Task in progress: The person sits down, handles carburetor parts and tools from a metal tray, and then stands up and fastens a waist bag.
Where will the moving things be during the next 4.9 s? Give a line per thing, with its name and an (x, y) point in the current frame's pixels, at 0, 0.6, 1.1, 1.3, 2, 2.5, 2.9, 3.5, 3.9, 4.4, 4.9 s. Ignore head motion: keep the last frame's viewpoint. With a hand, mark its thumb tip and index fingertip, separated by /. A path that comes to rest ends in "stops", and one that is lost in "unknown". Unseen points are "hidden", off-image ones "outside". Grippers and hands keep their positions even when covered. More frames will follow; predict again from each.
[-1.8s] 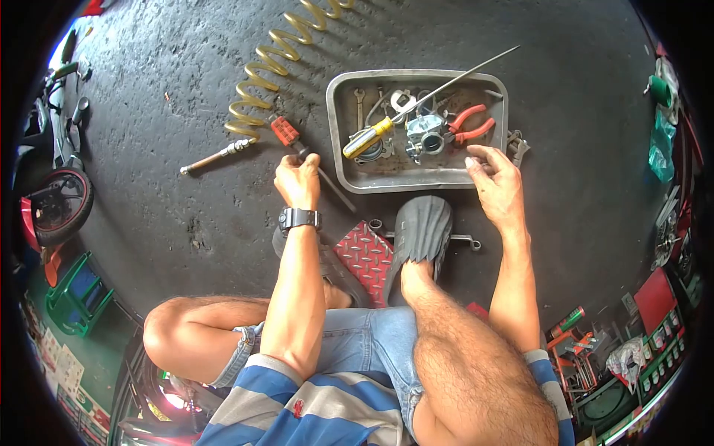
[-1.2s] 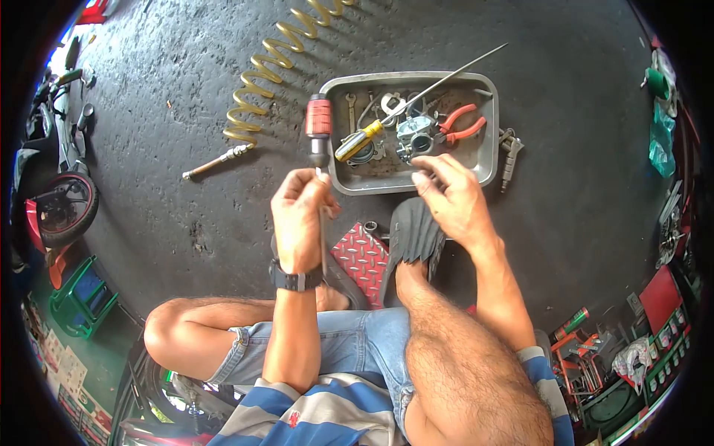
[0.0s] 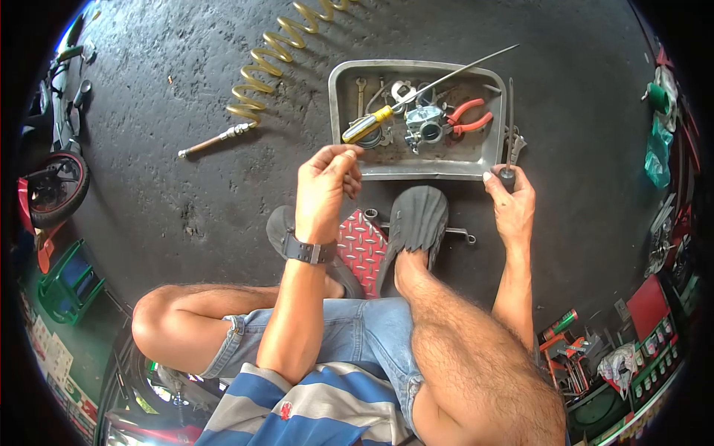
red-handled screwdriver: (508, 165) (512, 156) (492, 139) (496, 141) (478, 125) stops
long yellow-handled screwdriver: (411, 98) (411, 98) (411, 98) (366, 99) (253, 121) (266, 129) (280, 120) stops
metal parts tray: (417, 120) (416, 122) (382, 125) stops
silver carburetor body: (424, 124) (424, 124) (424, 124) (424, 124) (424, 124) (424, 124) (424, 124) (385, 128) (392, 137) (420, 153) (435, 162)
left hand: (350, 152)/(360, 152) (337, 138)/(330, 133) (303, 156)/(292, 152) (330, 142)/(314, 128) (286, 149)/(277, 143) (282, 163)/(274, 160) (359, 137)/(357, 141) (376, 142)/(383, 154) (383, 160)/(383, 160) (400, 179)/(402, 168) (414, 195)/(410, 172)
right hand: (487, 173)/(492, 174) (494, 167)/(498, 164) (474, 154)/(477, 147) (480, 153)/(484, 153) (451, 150)/(458, 132) (440, 159)/(443, 144) (436, 159)/(437, 146) (432, 162)/(432, 151) (434, 155)/(438, 144) (450, 144)/(424, 151) (468, 152)/(434, 155)

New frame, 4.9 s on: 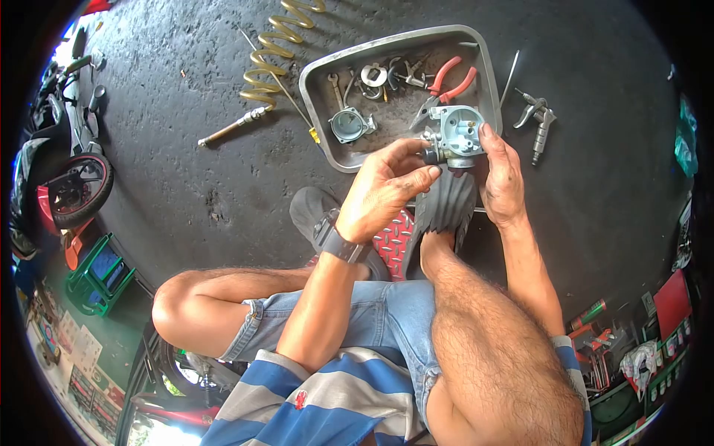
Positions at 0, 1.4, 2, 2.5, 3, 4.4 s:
silver carburetor body: (456, 136) (424, 194) (383, 175) (384, 170) (374, 150) (404, 177)
left hand: (434, 172)/(430, 148) (389, 149)/(423, 151) (336, 132)/(382, 143) (340, 137)/(378, 136) (327, 135)/(376, 124) (412, 196)/(398, 154)
right hand: (491, 124)/(455, 129) (446, 149)/(399, 158) (407, 244)/(405, 142) (407, 219)/(408, 141) (385, 208)/(409, 126) (428, 203)/(435, 162)

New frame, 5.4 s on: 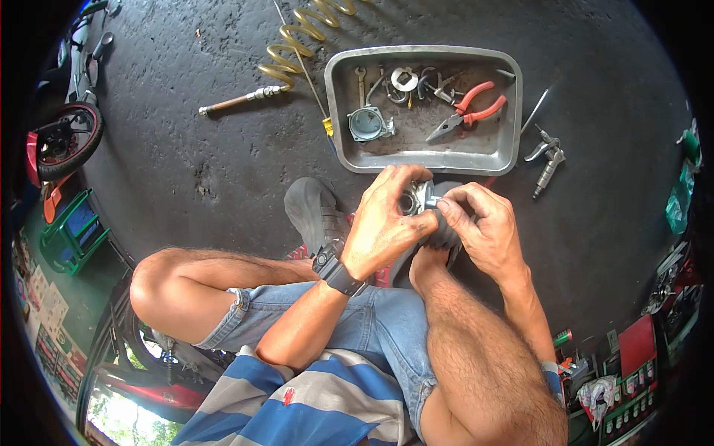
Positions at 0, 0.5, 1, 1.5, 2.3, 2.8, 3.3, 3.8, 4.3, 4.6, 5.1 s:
silver carburetor body: (416, 198) (419, 196) (419, 194) (408, 164) (431, 104) stops
small brass carburetor needle: hidden hidden hidden (470, 183) (486, 167) (447, 213) (445, 215) (438, 205) (405, 144) hidden hidden
left hand: (425, 215)/(424, 176) (427, 213)/(423, 175) (429, 212)/(426, 172) (420, 179)/(413, 143) (474, 183)/(476, 164) (441, 221)/(444, 213) (431, 222)/(437, 222) (429, 213)/(428, 207) (403, 152)/(396, 142) (367, 193)/(364, 160) (222, 239)/(230, 181)
right hand: (442, 208)/(447, 199) (443, 204)/(448, 199) (444, 201)/(450, 196) (483, 189)/(479, 175) (507, 174)/(491, 169) (454, 219)/(452, 191) (453, 222)/(452, 207) (446, 214)/(449, 201) (476, 213)/(480, 204) (484, 217)/(487, 208) (564, 237)/(568, 231)

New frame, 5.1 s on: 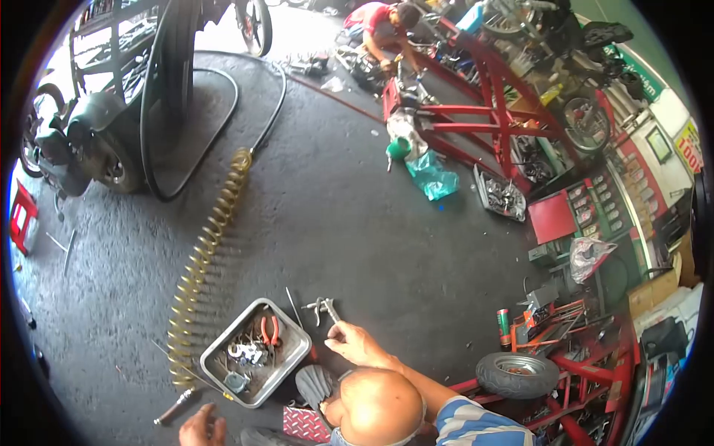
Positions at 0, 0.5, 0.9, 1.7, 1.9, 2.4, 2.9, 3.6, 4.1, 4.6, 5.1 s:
left hand: (213, 421)/(204, 407) (206, 382)/(203, 376) (177, 442)/(181, 435) (137, 267)/(140, 283) (306, 18)/(298, 34) (304, 23)/(296, 32) (369, 5)/(365, 10) (402, 25)/(397, 32) (324, 19)/(316, 24) outside unknown
right hand: (327, 341)/(332, 336) (332, 341)/(336, 325) (433, 373)/(438, 364) (515, 182)/(513, 191) (519, 88)/(516, 93) (531, 110)/(530, 110) (398, 67)/(406, 92) (359, 22)/(348, 29) (478, 65)/(472, 72) (466, 39)/(461, 54) unknown

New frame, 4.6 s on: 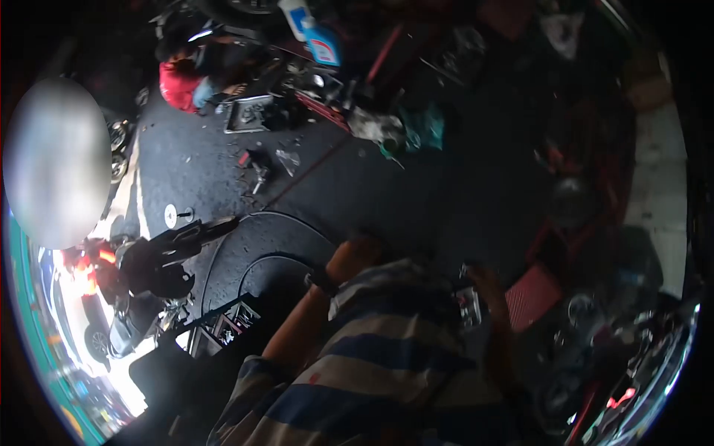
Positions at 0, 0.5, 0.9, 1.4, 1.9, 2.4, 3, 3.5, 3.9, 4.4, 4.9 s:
left hand: (376, 253)/(381, 247) (441, 351)/(471, 347) (487, 365)/(507, 353) (460, 313)/(476, 292) (389, 297)/(391, 292) (396, 304)/(395, 295) (360, 251)/(354, 232) (418, 251)/(415, 251) (343, 269)/(343, 266) (361, 324)/(373, 269) (384, 291)/(381, 260)
right hand: (469, 274)/(469, 273) (458, 369)/(457, 360) (484, 354)/(483, 344) (496, 358)/(490, 347) (441, 393)/(440, 400) (495, 324)/(499, 326) (423, 289)/(426, 266) (450, 316)/(451, 311) (396, 292)/(402, 284) (410, 284)/(416, 280) (442, 292)/(448, 296)

